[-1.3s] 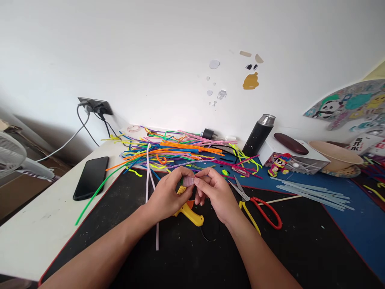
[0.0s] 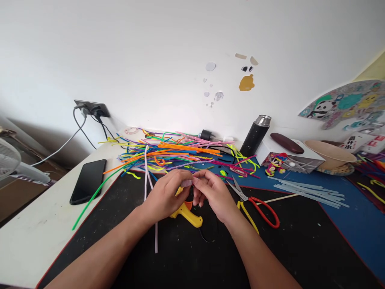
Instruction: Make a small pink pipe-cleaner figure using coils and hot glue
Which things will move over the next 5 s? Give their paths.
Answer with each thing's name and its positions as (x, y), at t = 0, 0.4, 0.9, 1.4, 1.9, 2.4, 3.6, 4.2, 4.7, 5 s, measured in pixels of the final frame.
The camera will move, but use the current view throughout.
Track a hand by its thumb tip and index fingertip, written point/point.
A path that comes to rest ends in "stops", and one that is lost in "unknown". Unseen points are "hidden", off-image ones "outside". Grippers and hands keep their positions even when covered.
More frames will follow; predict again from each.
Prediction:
small pink coiled pipe-cleaner figure: (188, 182) (189, 182) (190, 182) (182, 173) (186, 176) (189, 177) (189, 175) (186, 170) (190, 175) (194, 178)
left hand: (188, 185)/(193, 182) (189, 185)/(195, 183) (190, 185)/(197, 179) (190, 175)/(185, 171) (193, 177)/(189, 175) (196, 182)/(194, 175) (196, 178)/(192, 174) (187, 170)/(187, 171) (191, 176)/(190, 176) (195, 180)/(192, 178)
right hand: (192, 177)/(193, 180) (193, 177)/(195, 181) (194, 177)/(197, 181) (194, 176)/(193, 174) (192, 178)/(193, 177) (196, 174)/(195, 177) (193, 180)/(189, 179) (195, 175)/(194, 182) (198, 171)/(197, 177) (201, 169)/(199, 172)

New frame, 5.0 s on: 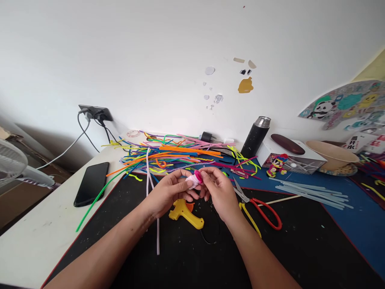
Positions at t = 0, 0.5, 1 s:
left hand: (195, 181)/(193, 179) (197, 185)/(194, 184) (200, 191)/(193, 184)

